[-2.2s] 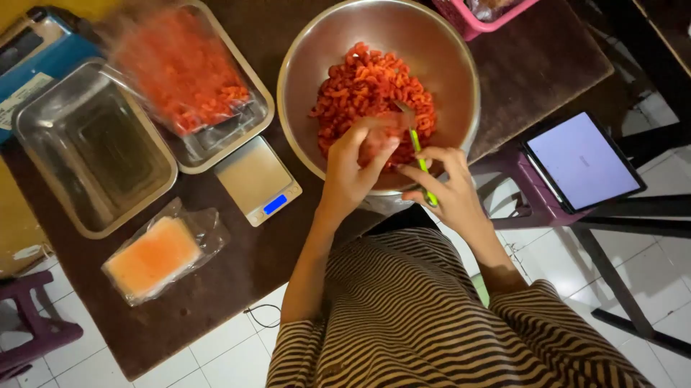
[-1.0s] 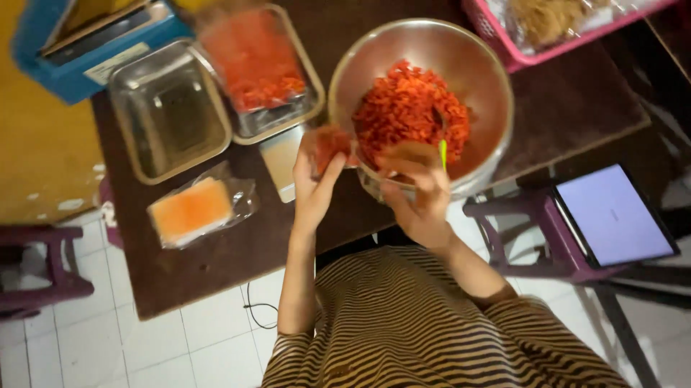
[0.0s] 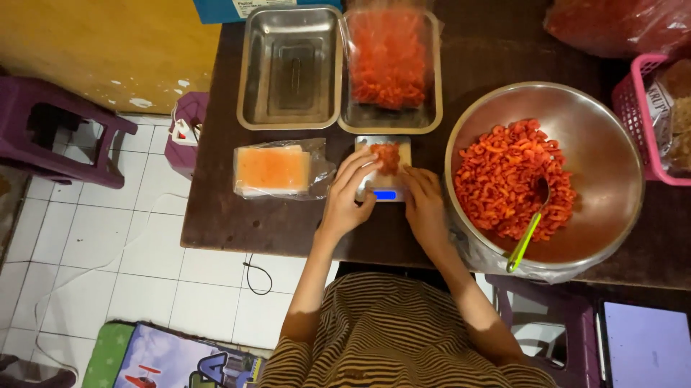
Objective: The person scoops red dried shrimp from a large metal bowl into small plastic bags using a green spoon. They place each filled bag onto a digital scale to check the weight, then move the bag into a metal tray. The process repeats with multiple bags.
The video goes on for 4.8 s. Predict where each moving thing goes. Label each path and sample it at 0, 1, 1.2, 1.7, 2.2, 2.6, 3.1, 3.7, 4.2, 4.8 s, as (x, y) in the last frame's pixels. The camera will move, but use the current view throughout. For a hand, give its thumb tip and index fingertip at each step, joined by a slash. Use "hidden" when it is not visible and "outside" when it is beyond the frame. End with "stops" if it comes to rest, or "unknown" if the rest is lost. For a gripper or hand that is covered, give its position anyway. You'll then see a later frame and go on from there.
small clear bag of dried shrimp: (385, 161) (385, 159) (385, 159) (385, 159) (385, 159) (385, 159) (388, 162) (388, 180) (433, 194) (567, 178)
left hand: (369, 188)/(383, 165) (364, 169)/(371, 163) (364, 169)/(373, 163) (362, 170)/(369, 166) (364, 170)/(371, 165) (367, 171)/(375, 166) (389, 187)/(388, 180) (401, 204)/(402, 169) (447, 195)/(454, 178) (599, 192)/(597, 170)
right hand: (407, 186)/(401, 176) (399, 191)/(412, 167) (390, 192)/(404, 170) (411, 182)/(408, 174) (408, 185)/(409, 174) (394, 198)/(405, 177) (391, 193)/(398, 176) (406, 183)/(405, 191) (443, 238)/(460, 209) (570, 200)/(586, 180)

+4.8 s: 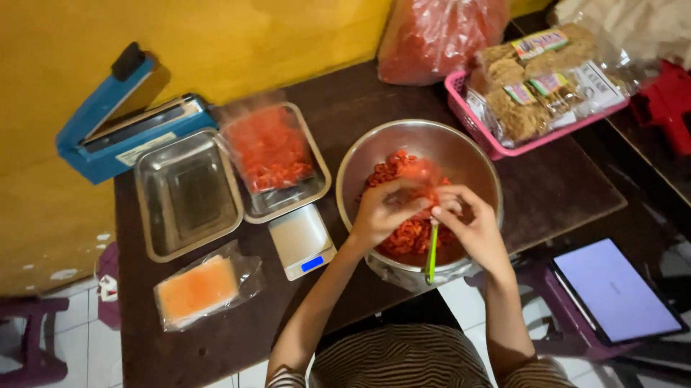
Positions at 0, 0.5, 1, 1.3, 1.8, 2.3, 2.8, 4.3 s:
small clear bag of dried shrimp: (425, 192) (439, 185) (433, 185) (431, 185) (432, 192) (431, 196) (426, 207) (413, 207)
left hand: (436, 199)/(430, 183) (441, 200)/(435, 185) (430, 196)/(423, 186) (433, 194)/(429, 191) (428, 189)/(427, 191) (430, 191)/(427, 181) (430, 196)/(427, 191) (412, 196)/(412, 191)
right hand: (432, 209)/(434, 190) (433, 197)/(441, 193) (425, 201)/(429, 187) (427, 195)/(430, 195) (426, 190)/(425, 188) (428, 194)/(433, 192) stops

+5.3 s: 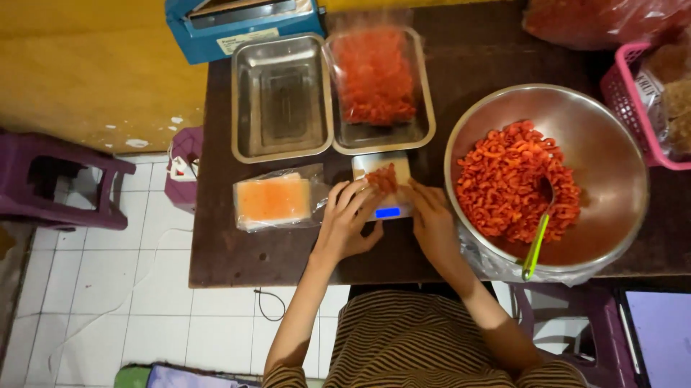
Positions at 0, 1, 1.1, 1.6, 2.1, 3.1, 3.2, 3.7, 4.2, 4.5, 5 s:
small clear bag of dried shrimp: (382, 181) (381, 182) (381, 182) (371, 174) (374, 174) (398, 138) (401, 132) (397, 120) (394, 113) (398, 111) (400, 113)
left hand: (380, 218)/(380, 199) (357, 207)/(362, 195) (357, 207)/(362, 196) (369, 210)/(373, 189) (376, 198)/(381, 189) (403, 137)/(406, 126) (407, 120)/(411, 113) (398, 104)/(394, 76) (394, 120)/(387, 117) (386, 118)/(394, 104) (394, 120)/(392, 109)
right hand: (415, 204)/(405, 189) (416, 223)/(412, 221) (415, 225)/(407, 224) (410, 210)/(398, 201) (413, 207)/(403, 205) (421, 203)/(414, 194) (420, 197)/(413, 187) (400, 139)/(398, 127) (410, 125)/(406, 114) (412, 126)/(408, 115) (404, 134)/(399, 132)

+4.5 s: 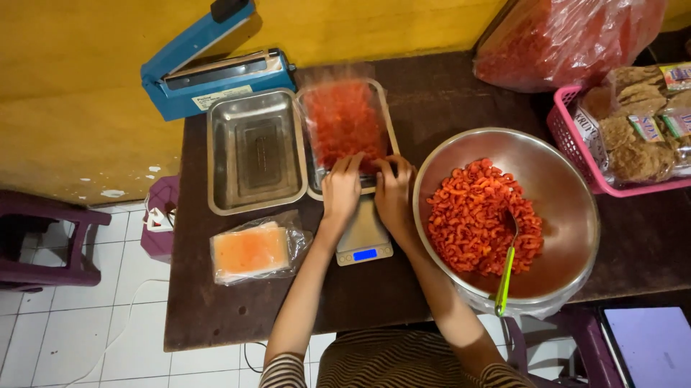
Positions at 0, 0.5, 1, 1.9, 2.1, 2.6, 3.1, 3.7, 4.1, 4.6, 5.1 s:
left hand: (355, 168)/(362, 155) (363, 168)/(361, 159) (365, 170)/(367, 163) (365, 174)/(368, 153) (366, 175)/(367, 156) (369, 176)/(369, 163) (364, 170)/(368, 150) (364, 170)/(367, 150) (362, 167)/(364, 156) (372, 180)/(372, 173) (372, 181)/(372, 176)
right hand: (380, 173)/(376, 164) (374, 181)/(369, 180) (368, 179)/(368, 172) (366, 176)/(368, 160) (368, 177)/(368, 166) (371, 178)/(369, 175) (375, 175)/(375, 159) (374, 175)/(372, 163) (375, 174)/(372, 168) (369, 179)/(372, 173) (375, 173)/(374, 168)

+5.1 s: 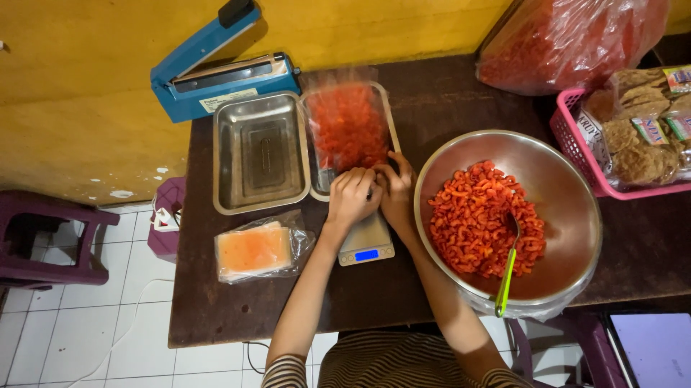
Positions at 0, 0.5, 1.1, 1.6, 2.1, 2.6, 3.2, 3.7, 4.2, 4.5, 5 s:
small clear plastic bag: hidden hidden hidden hidden hidden (261, 249) (280, 239) (313, 229) (450, 260) (540, 260) (561, 248)
left hand: (374, 181)/(374, 176) (372, 178)/(376, 176) (286, 247)/(287, 244) (262, 256)/(266, 252) (262, 256)/(265, 252) (265, 259)/(269, 255) (269, 257)/(270, 256) (301, 273)/(281, 247) (449, 263)/(449, 259) (540, 264)/(539, 256) (567, 244)/(569, 239)
right hand: (377, 173)/(377, 169) (381, 171)/(379, 171) (321, 224)/(316, 218) (288, 242)/(277, 228) (281, 248)/(289, 238) (283, 250)/(291, 249) (297, 226)/(300, 232) (346, 214)/(341, 222) (466, 292)/(455, 268) (539, 270)/(545, 274) (543, 255)/(546, 259)

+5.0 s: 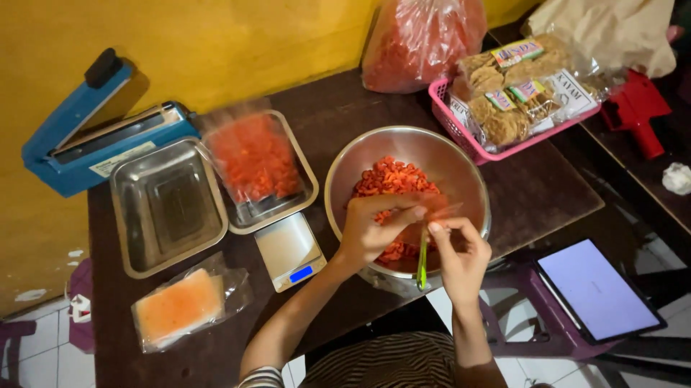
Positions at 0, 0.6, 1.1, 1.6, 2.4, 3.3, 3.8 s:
metal spoon with green handle: (423, 241) (423, 241) (439, 223) (512, 225) (464, 235) (479, 229) (462, 223)
small clear plastic bag: (432, 210) (407, 195) (406, 183) (410, 195) (422, 216) (437, 215) (437, 208)
left hand: (426, 205)/(428, 201) (415, 202)/(403, 196) (412, 194)/(405, 188) (413, 205)/(390, 212) (437, 229)/(436, 199) (436, 217)/(439, 194) (429, 208)/(439, 199)
right hand: (428, 221)/(431, 224) (446, 225)/(431, 219) (433, 237)/(428, 229) (561, 249)/(560, 251) (521, 235)/(507, 234) (539, 234)/(523, 229) (514, 229)/(500, 225)

